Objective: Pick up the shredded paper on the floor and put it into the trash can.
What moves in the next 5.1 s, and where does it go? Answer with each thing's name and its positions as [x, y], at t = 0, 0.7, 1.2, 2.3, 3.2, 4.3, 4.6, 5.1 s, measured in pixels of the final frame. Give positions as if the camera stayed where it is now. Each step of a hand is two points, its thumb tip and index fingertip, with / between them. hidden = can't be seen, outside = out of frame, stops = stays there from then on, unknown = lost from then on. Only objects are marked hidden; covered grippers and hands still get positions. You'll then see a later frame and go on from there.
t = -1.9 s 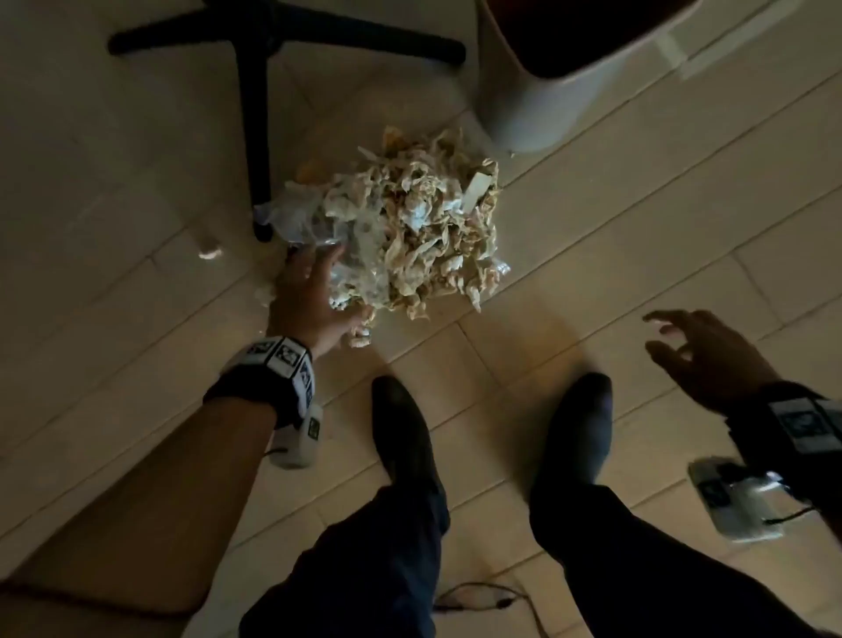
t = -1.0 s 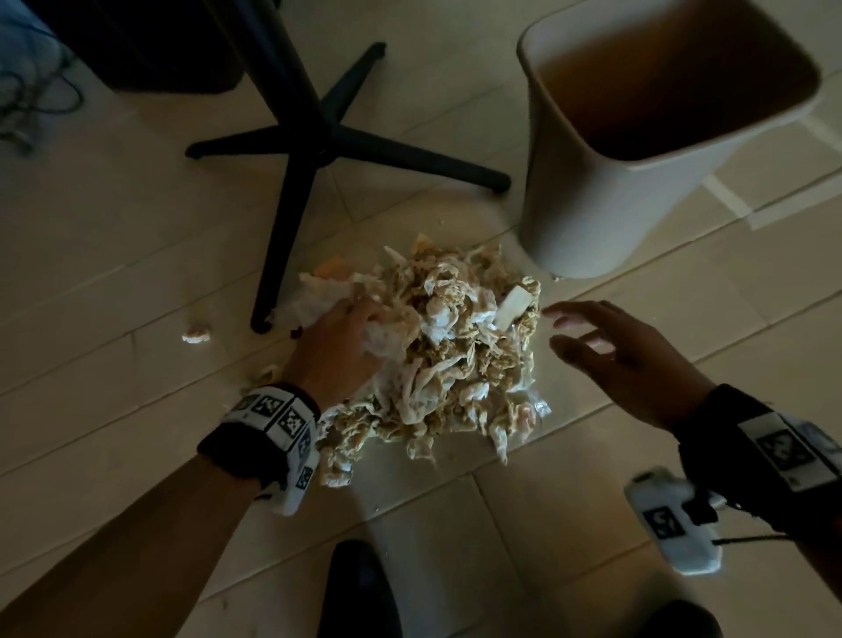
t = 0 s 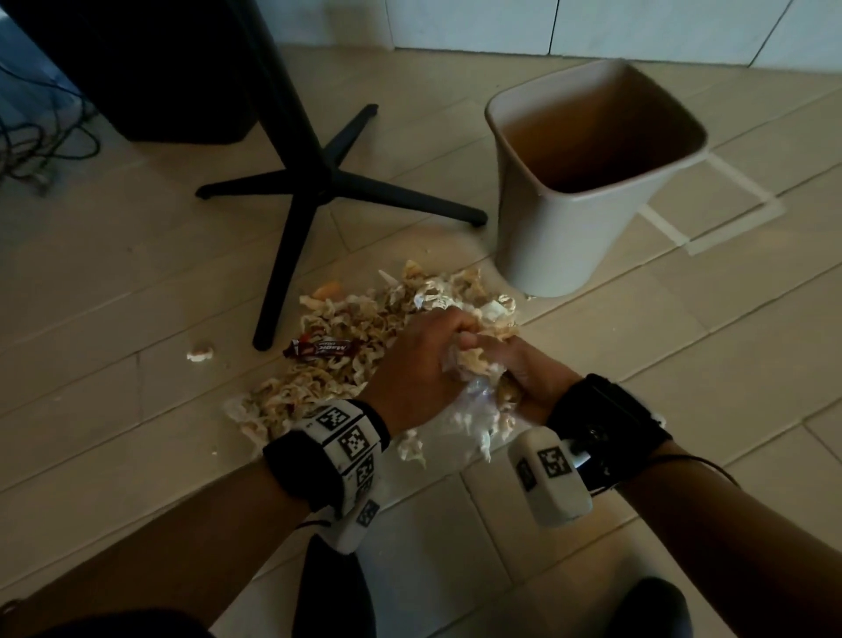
clear plastic wrap with paper shreds: [476, 375] [475, 370] [503, 338] [542, 149] hidden hidden hidden hidden
red wrapper with paper shreds: [322, 347] [322, 347] [322, 347] [340, 340] [344, 339] [476, 343] [488, 333] [486, 345]
left hand: [486, 360]/[477, 340] [466, 354]/[479, 333] [501, 360]/[509, 309] [356, 354]/[354, 310] [351, 352]/[349, 327] [496, 355]/[490, 320] [497, 348]/[487, 288] [513, 379]/[483, 281]
right hand: [458, 344]/[445, 357] [469, 338]/[453, 336] [489, 341]/[485, 332] [524, 134]/[568, 72] [429, 266]/[421, 244] [474, 305]/[463, 329] [481, 299]/[474, 323] [476, 308]/[464, 322]

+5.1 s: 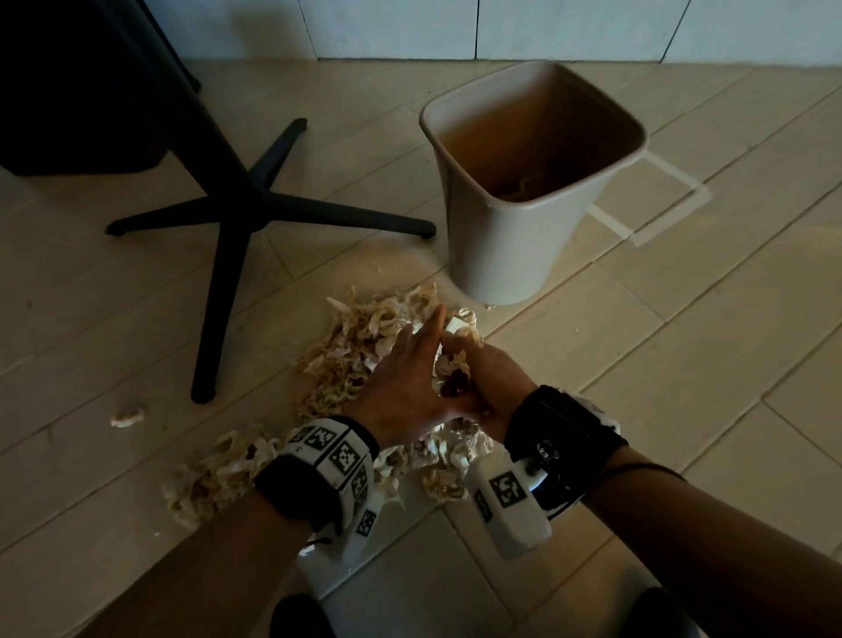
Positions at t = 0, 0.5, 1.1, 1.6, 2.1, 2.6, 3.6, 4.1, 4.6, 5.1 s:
red wrapper with paper shreds: [454, 376] [545, 138] [481, 131] hidden hidden hidden hidden hidden hidden hidden
bunch of paper shreds with plastic fork: [221, 476] [221, 476] [221, 476] [221, 476] [217, 497] [263, 484] [422, 369] [481, 291] [493, 32] hidden
left hand: [487, 406]/[441, 302] [409, 423]/[403, 381] [325, 419]/[329, 392] [200, 393]/[180, 378] [238, 429]/[225, 426] [289, 480]/[287, 445] [439, 395]/[436, 353] [420, 373]/[392, 301] [350, 395]/[353, 369] [354, 361]/[331, 316]
right hand: [437, 333]/[427, 347] [547, 25]/[531, 102] [450, 82]/[476, 96] [443, 149]/[450, 105] [365, 357]/[354, 338] [385, 436]/[378, 405] [400, 371]/[392, 368] [459, 300]/[444, 291] [481, 45]/[475, 59] [457, 147]/[490, 88]

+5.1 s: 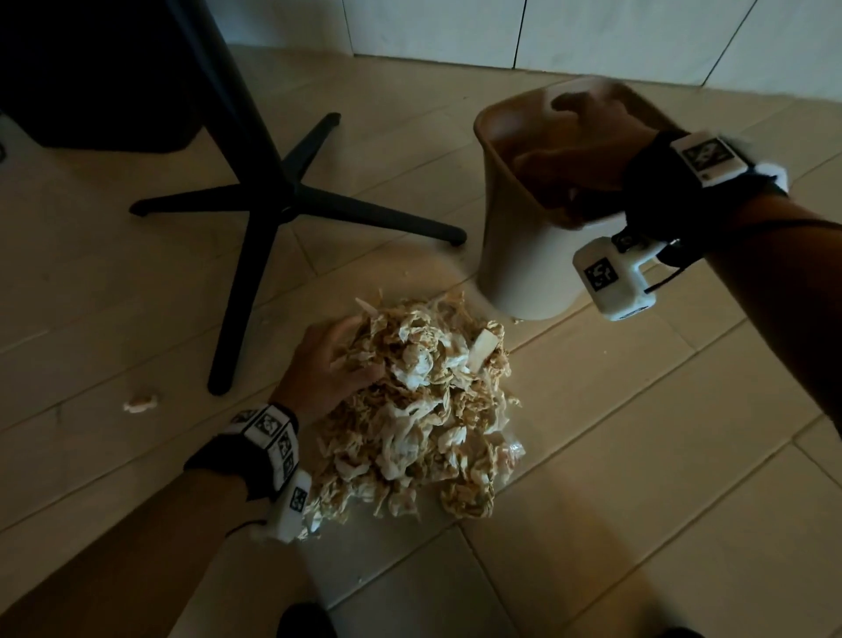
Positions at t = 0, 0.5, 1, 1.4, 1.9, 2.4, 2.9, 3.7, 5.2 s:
bunch of paper shreds: hidden [435, 350] [439, 334] [477, 364] [502, 342] [609, 189] [613, 88] hidden hidden
white card with paper shreds: [483, 347] [483, 347] [483, 347] [483, 347] [483, 347] [483, 347] [483, 347] [476, 351] [523, 293]
left hand: [383, 367]/[361, 318] [428, 372]/[441, 330] [428, 344]/[426, 319] [480, 362]/[486, 330] [514, 382]/[512, 289] [425, 375]/[428, 344] [407, 384]/[414, 364] [468, 352]/[449, 294] [537, 306]/[526, 290]
right hand: [516, 159]/[553, 101] [502, 205]/[505, 152] [467, 300]/[470, 299] [460, 320]/[441, 327] [479, 328]/[474, 314] [616, 122]/[615, 122] [631, 4]/[613, 14] [562, 163]/[557, 142] [529, 301]/[455, 322]

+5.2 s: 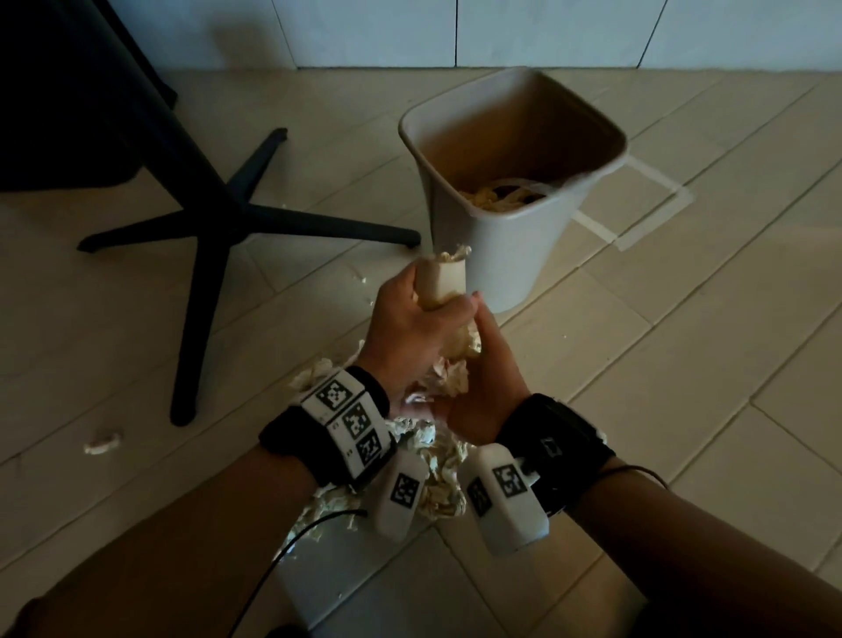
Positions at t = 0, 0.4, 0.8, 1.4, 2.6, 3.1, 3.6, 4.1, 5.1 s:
white card with paper shreds: [445, 289] [474, 294] [485, 176] [505, 103] hidden hidden hidden hidden hidden
bunch of paper shreds: hidden hidden hidden hidden [371, 389] [422, 371] [440, 380] [416, 326] [513, 113]
left hand: [471, 300]/[460, 285] [493, 309]/[465, 289] [477, 282]/[466, 167] [337, 322]/[336, 280] [375, 401]/[365, 380] [428, 371]/[419, 364] [458, 410]/[438, 377] [457, 381]/[407, 298] [374, 394]/[350, 351]
right hand: [466, 296]/[399, 325] [448, 289]/[412, 300] [454, 197]/[448, 202] [480, 127]/[496, 106] [418, 384]/[415, 371] [441, 339]/[385, 370] [429, 350]/[421, 353] [414, 265]/[400, 304] [502, 29]/[498, 81]

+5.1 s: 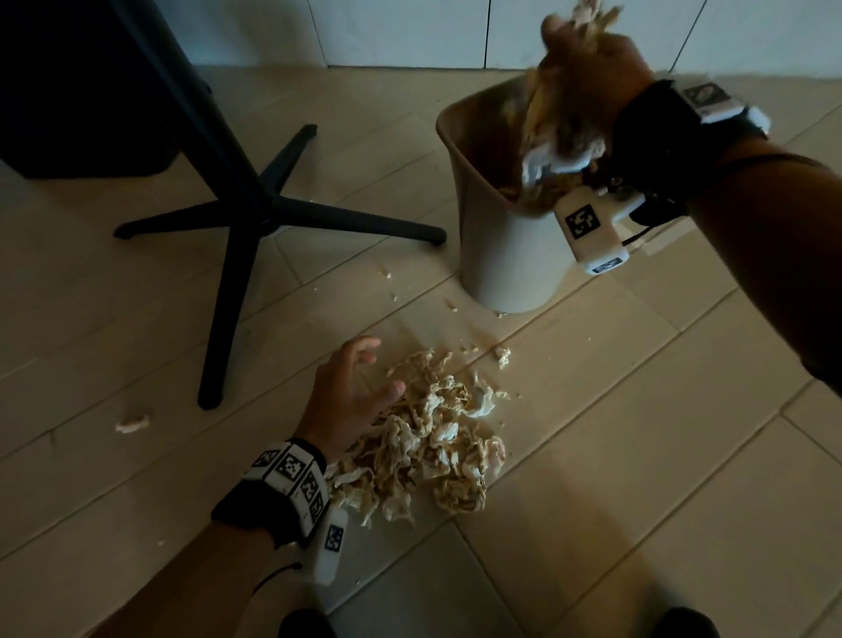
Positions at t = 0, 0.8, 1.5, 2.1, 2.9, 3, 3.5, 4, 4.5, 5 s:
pile of shredded paper: [418, 441] [418, 441] [432, 442] [449, 460] [453, 487] stops
bunch of paper shreds: hidden hidden hidden hidden [468, 402] [473, 393] [484, 404] [489, 397] [500, 420] [519, 422]
left hand: [401, 386]/[378, 343] [424, 311]/[405, 279] [460, 386]/[465, 362] [475, 461]/[457, 378] [472, 417]/[472, 406] [483, 398]/[479, 391] [491, 409]/[494, 375] [492, 418]/[493, 351] [499, 434]/[510, 357] [518, 436]/[521, 426]
right hand: [552, 29]/[542, 81] [513, 278]/[502, 279] [459, 382]/[470, 355] [466, 402]/[446, 400] [489, 385]/[472, 404] [493, 374]/[454, 402] [473, 380]/[449, 398] [479, 373]/[455, 385] [501, 384]/[475, 403] [504, 380]/[493, 402]

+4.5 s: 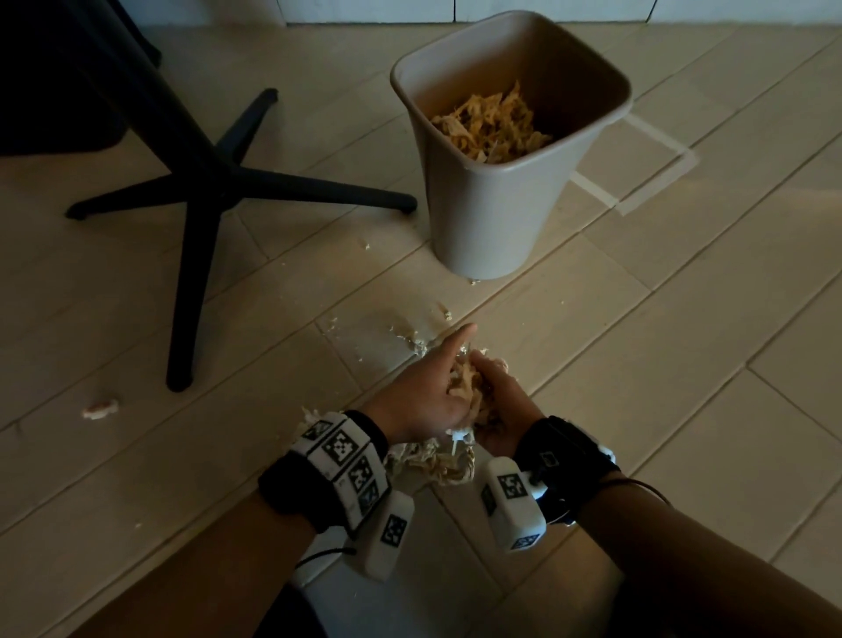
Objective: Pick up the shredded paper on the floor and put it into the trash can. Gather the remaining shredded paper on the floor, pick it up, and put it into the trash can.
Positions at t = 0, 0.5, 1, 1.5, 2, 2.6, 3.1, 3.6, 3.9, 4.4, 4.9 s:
pile of shredded paper: [424, 458] [424, 458] [424, 458] [424, 458] [424, 458] [424, 458] [424, 458] [420, 452] [378, 451] stops
bunch of paper shreds: [470, 385] [490, 387] [533, 253] outside [469, 105] hidden hidden hidden hidden hidden hidden
left hand: [467, 399]/[478, 321] [487, 400]/[491, 390] [424, 375]/[445, 361] [415, 387]/[433, 376] [410, 371]/[425, 360] [376, 288]/[367, 261] [395, 294]/[388, 262] [428, 402]/[434, 371] [348, 368]/[354, 353] [176, 419]/[155, 411] [115, 395]/[86, 379]
right hand: [471, 350]/[445, 371] [474, 345]/[464, 368] [514, 212]/[500, 246] outside [457, 126]/[480, 54] [471, 205]/[451, 199] [452, 340]/[447, 310] [454, 413]/[431, 387] [442, 345]/[432, 310] [429, 376]/[418, 350] [430, 391]/[413, 381]

